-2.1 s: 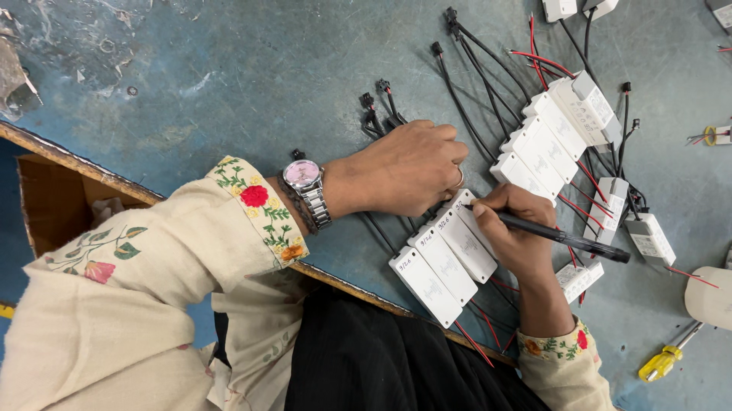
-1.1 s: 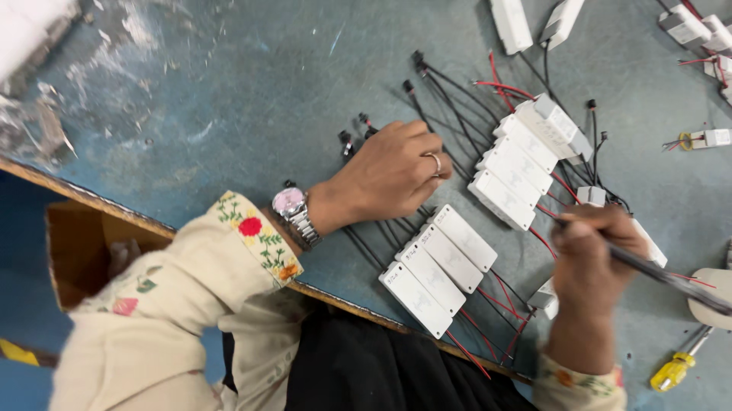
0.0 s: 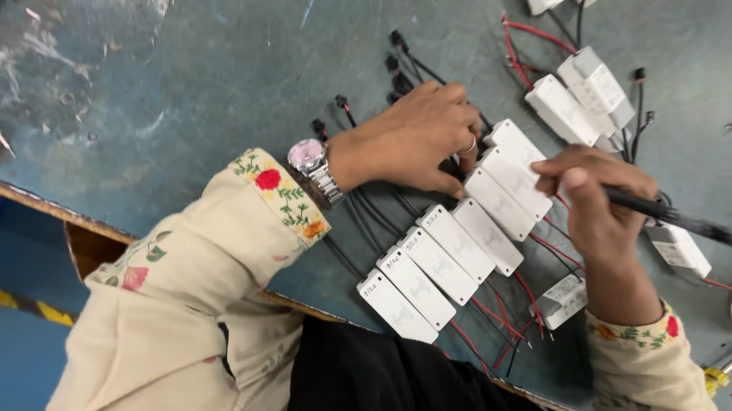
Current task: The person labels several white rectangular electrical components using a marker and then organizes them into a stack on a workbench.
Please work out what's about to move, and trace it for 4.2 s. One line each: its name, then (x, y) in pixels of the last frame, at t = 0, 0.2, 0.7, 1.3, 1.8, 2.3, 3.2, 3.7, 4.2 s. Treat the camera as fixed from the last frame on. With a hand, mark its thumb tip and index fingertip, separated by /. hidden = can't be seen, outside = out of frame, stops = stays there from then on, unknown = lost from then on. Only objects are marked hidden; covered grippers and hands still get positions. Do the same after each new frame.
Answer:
black marker pen: (646, 207) (591, 223) (575, 231) (582, 228) (571, 240) (567, 240) (573, 237) (566, 247) (560, 247)
white rectangular wired module: (500, 203) (489, 199) (471, 193) (458, 190) stops
white rectangular wired module: (516, 183) (507, 171) stops
left hand: (455, 202)/(462, 174) (449, 203)/(457, 172) (441, 196)/(462, 163) (439, 186)/(436, 178) (445, 176)/(442, 176) (443, 177)/(440, 176) (444, 178)/(441, 178) (443, 193)/(448, 183) (445, 190)/(447, 182)
right hand: (559, 171)/(542, 169) (510, 203)/(515, 190) (496, 206)/(507, 208) (495, 207)/(504, 206) (490, 218)/(499, 214) (486, 216)/(496, 211) (489, 214)/(498, 212) (483, 220)/(493, 218) (478, 218)/(488, 218)

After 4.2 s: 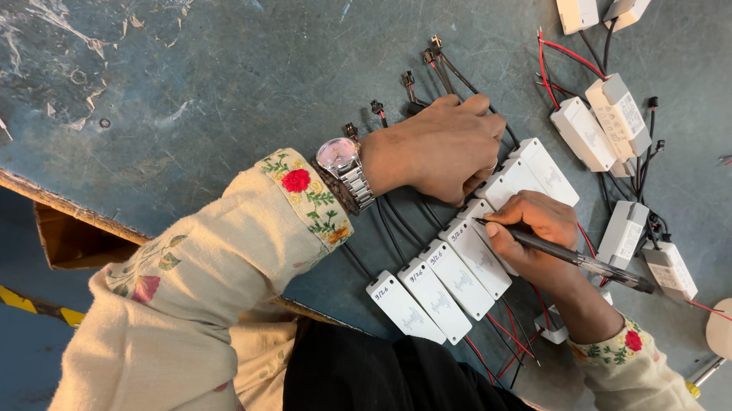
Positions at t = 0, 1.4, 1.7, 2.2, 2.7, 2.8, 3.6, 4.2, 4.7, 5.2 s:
black marker pen: (566, 253) (574, 247) (575, 247) (602, 243) (596, 228) (590, 224) (585, 224) (589, 223) (589, 220) (596, 216)
left hand: (456, 193)/(459, 186) (455, 194)/(458, 187) (456, 194)/(459, 187) (456, 197)/(460, 188) (482, 194)/(474, 178) (480, 190)/(476, 180) (470, 178)/(470, 181) stops
right hand: (487, 222)/(497, 223) (493, 216)/(504, 218) (497, 214)/(508, 214) (520, 207)/(529, 211) (516, 200)/(524, 199) (511, 199)/(520, 199) (507, 199)/(518, 201) (507, 197)/(522, 203) (511, 193)/(521, 196) (518, 189)/(528, 196)

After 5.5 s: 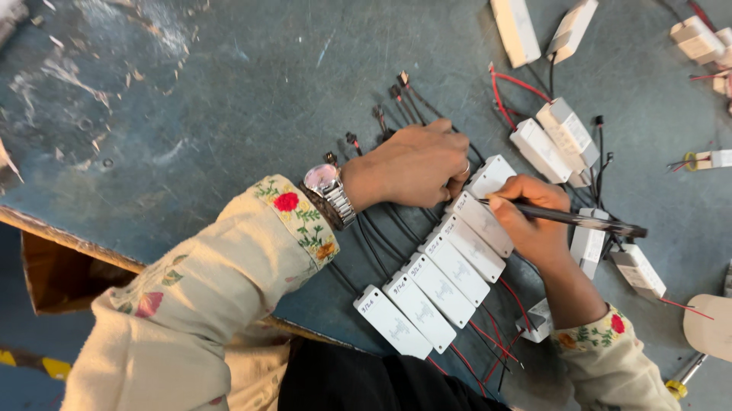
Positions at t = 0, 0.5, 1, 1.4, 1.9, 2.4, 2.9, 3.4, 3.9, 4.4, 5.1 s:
black marker pen: (566, 217) (569, 203) (566, 204) (565, 202) (568, 200) (570, 197) (573, 195) (572, 190) stops
white rectangular wired module: (501, 171) (501, 171) (501, 171) (501, 171) (501, 171) (501, 171) (500, 175) (500, 192) stops
left hand: (441, 190)/(443, 191) (450, 189)/(457, 187) (454, 189)/(459, 185) (454, 189)/(458, 184) (456, 187)/(460, 183) (454, 186)/(459, 183) (451, 185)/(467, 172) (449, 182)/(469, 165) (448, 180)/(460, 165) stops
right hand: (495, 200)/(499, 205) (503, 186)/(508, 190) (495, 188)/(506, 191) (495, 187)/(505, 191) (499, 183)/(508, 189) (502, 181)/(511, 188) (503, 182)/(511, 191) (508, 173)/(509, 173) (503, 174)/(508, 180) stops

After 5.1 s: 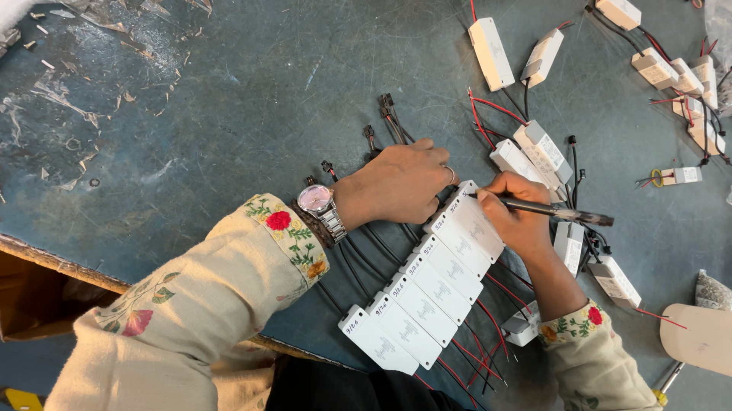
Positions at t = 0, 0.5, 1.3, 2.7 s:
black marker pen: (542, 208) (541, 206) (565, 209) (514, 294)
white rectangular wired module: (377, 340) (377, 340) (377, 340) (403, 299)
white rectangular wired module: (404, 330) (404, 330) (404, 330) (446, 286)
white rectangular wired module: (421, 309) (421, 309) (421, 309) (461, 268)
white rectangular wired module: (436, 288) (436, 288) (436, 288) (477, 257)
white rectangular wired module: (447, 268) (447, 268) (447, 268) (506, 233)
white rectangular wired module: (459, 245) (459, 245) (459, 245) (510, 213)
white rectangular wired module: (471, 229) (471, 229) (471, 229) (522, 193)
white rectangular wired module: (479, 210) (479, 210) (479, 210) (502, 165)
left hand: (430, 200)/(441, 186) (429, 198)/(440, 185) (427, 196)/(441, 179) (363, 218)/(386, 187)
right hand: (483, 193)/(487, 200) (483, 189)/(488, 199) (555, 158)/(555, 148) (484, 263)/(488, 253)

